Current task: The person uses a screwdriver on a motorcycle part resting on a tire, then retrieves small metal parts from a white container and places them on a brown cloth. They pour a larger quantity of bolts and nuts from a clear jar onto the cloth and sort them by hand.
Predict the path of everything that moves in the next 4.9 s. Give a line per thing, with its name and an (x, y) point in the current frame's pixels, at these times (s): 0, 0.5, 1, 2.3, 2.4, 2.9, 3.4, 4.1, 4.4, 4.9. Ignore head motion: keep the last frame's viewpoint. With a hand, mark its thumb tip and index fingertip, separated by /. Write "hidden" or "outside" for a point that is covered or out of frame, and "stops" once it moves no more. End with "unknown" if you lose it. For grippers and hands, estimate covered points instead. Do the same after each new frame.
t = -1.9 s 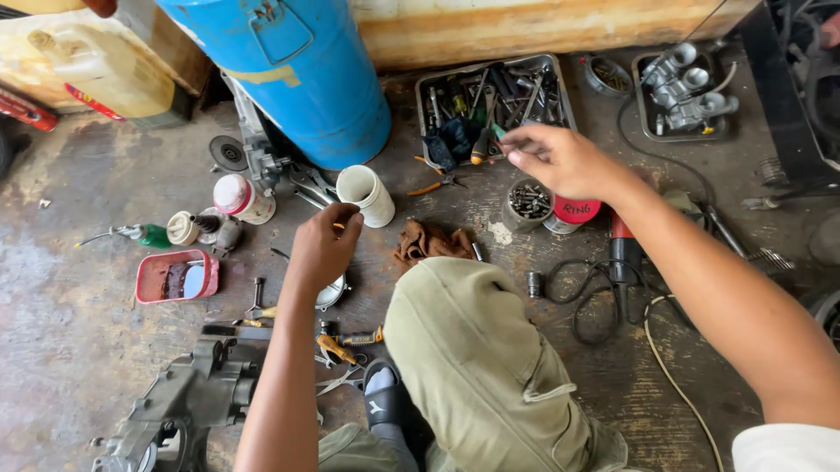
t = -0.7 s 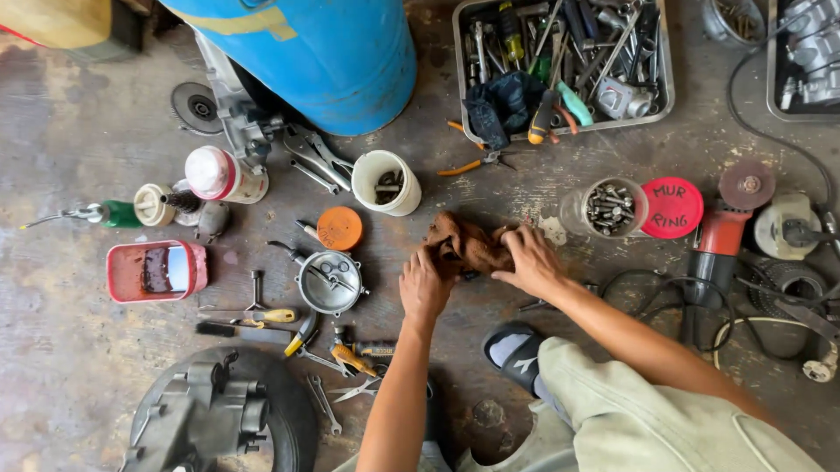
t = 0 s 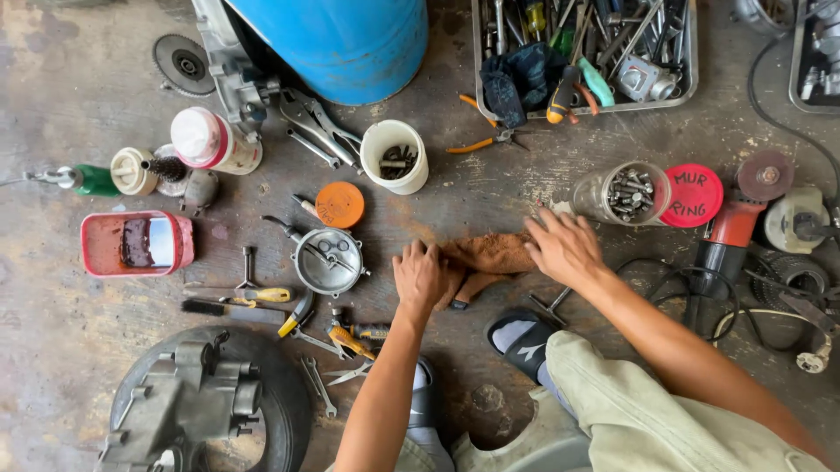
brown cloth: (480, 260) (487, 241) (490, 205) (484, 227) (483, 227) (475, 229) (465, 231) stops
clear plastic jar: (623, 194) (623, 194) (623, 194) (623, 194) (623, 194) (630, 185) (610, 199) (505, 233) (507, 235) (523, 238)
bunch of metal bolts and nuts: (630, 193) (630, 193) (630, 193) (630, 193) (630, 193) (635, 182) (611, 196) (475, 226) (474, 226) (482, 229)
left hand: (448, 263)/(434, 255) (468, 254)/(456, 237) (454, 260)/(454, 259) (484, 231)/(462, 207) (512, 230)/(486, 203) (548, 213)/(528, 170) (543, 198)/(544, 179) (462, 247)/(457, 227) (457, 245)/(448, 230) (455, 251)/(438, 222)
right hand: (531, 241)/(527, 225) (544, 215)/(536, 208) (560, 224)/(555, 217) (573, 226)/(621, 220) (571, 220)/(625, 221) (575, 184)/(653, 189) (578, 216)/(630, 185) (526, 265)/(516, 204) (527, 265)/(515, 208) (538, 268)/(528, 211)

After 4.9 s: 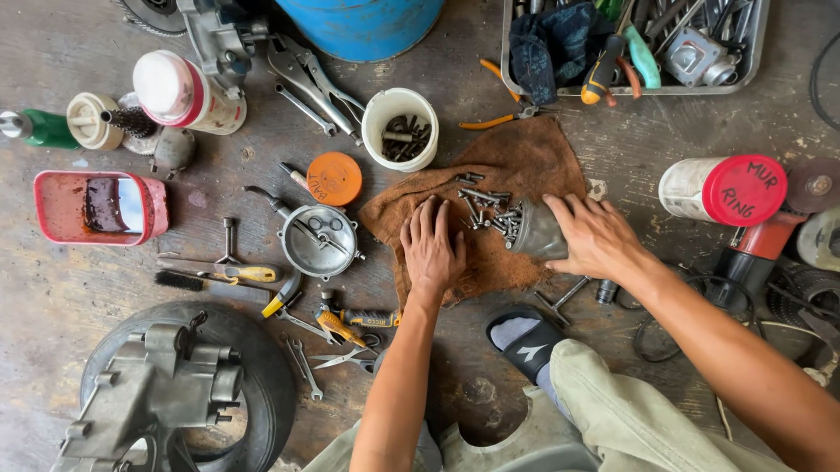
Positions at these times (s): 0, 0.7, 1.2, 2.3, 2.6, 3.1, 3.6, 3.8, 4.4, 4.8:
left hand: (463, 235)/(447, 200) (473, 271)/(446, 203) (472, 273)/(444, 203) (468, 273)/(441, 203) (474, 266)/(441, 203) (479, 239)/(483, 225) (463, 239)/(453, 224) (462, 239)/(452, 226) (465, 250)/(459, 235) (496, 259)/(486, 243)

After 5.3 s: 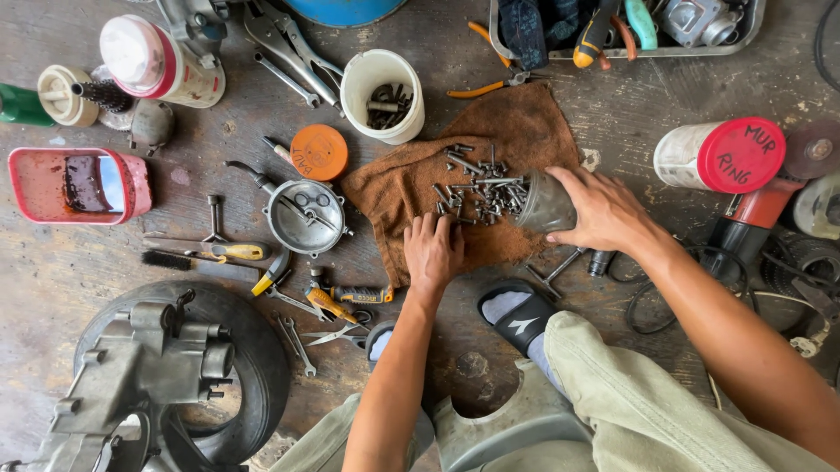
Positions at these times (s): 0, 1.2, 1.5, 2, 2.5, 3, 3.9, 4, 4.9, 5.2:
bunch of metal bolts and nuts: (488, 193) (488, 193) (488, 193) (489, 192) (488, 186) (486, 187) (482, 183) stops
left hand: (460, 228)/(451, 223) (453, 223)/(432, 212) (446, 218)/(435, 217) (469, 216)/(464, 197) (477, 208)/(480, 208) (452, 208)/(451, 203) (488, 211)/(483, 192) (504, 215)/(507, 194) (493, 214)/(518, 197) (484, 205)/(490, 202)
right hand: (552, 237)/(549, 171) (521, 233)/(517, 166) stops

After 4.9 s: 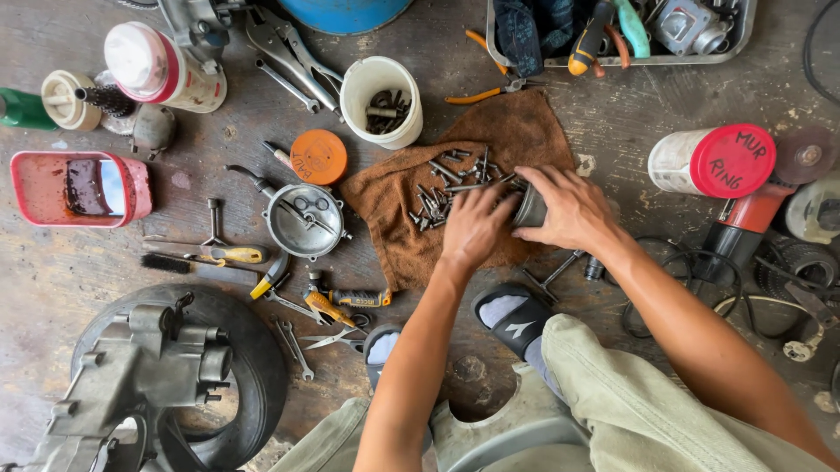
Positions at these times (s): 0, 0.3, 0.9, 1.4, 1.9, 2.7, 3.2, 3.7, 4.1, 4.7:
left hand: (490, 215)/(516, 198) (481, 206)/(488, 203) (480, 214)/(509, 198) (468, 212)/(469, 209) (447, 206)/(455, 195) (490, 229)/(487, 217) (486, 233)/(477, 215) (498, 203)/(497, 204) (469, 217)/(463, 211) (450, 208)/(447, 209)

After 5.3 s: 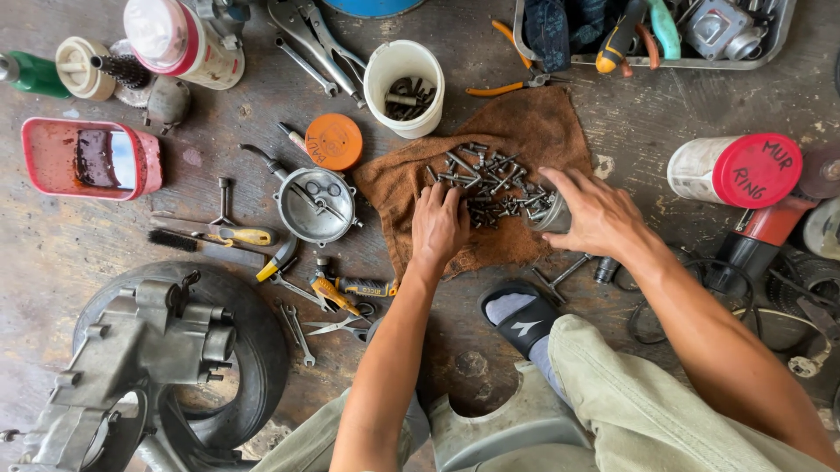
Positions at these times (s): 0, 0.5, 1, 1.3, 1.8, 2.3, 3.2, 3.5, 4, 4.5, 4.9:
clear plastic jar: (560, 211) (562, 210) (558, 209) (560, 210) (535, 213) stops
bunch of metal bolts and nuts: (488, 185) (472, 180) (484, 183) (486, 183) (479, 184) stops
left hand: (464, 201)/(461, 197) (510, 208)/(517, 189) (472, 200)/(472, 202) (459, 208)/(455, 199) (455, 209)/(452, 200) (454, 209)/(453, 200) (455, 214)/(456, 201) (474, 229)/(463, 203) (482, 225)/(474, 202) (512, 223)/(504, 194) (484, 215)/(483, 208)

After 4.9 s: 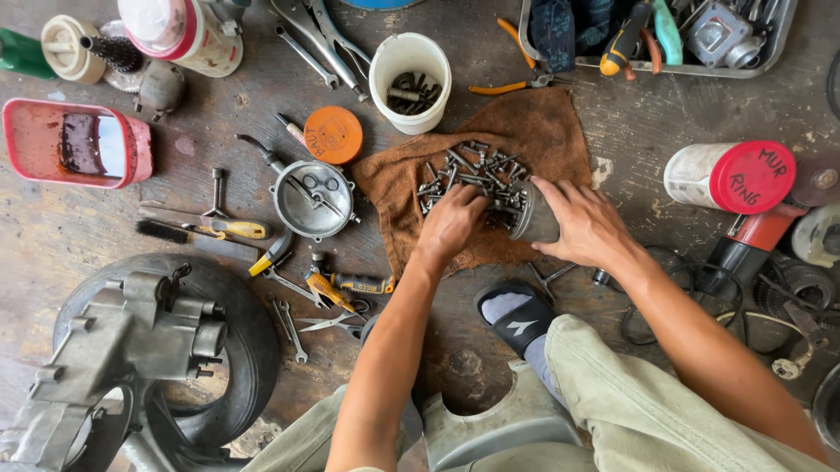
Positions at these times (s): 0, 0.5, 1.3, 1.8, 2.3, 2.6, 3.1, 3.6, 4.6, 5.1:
left hand: (484, 214)/(484, 207) (470, 197)/(471, 185) (458, 192)/(450, 195) (461, 204)/(447, 197) (463, 204)/(448, 196) (460, 200)/(446, 197) (461, 201)/(447, 196) (461, 205)/(449, 191) (463, 192)/(466, 194) (465, 207)/(467, 195)
right hand: (541, 250)/(536, 180) (542, 246)/(537, 180) (541, 247)/(536, 179) (542, 245)/(535, 180) (548, 236)/(534, 178) stops

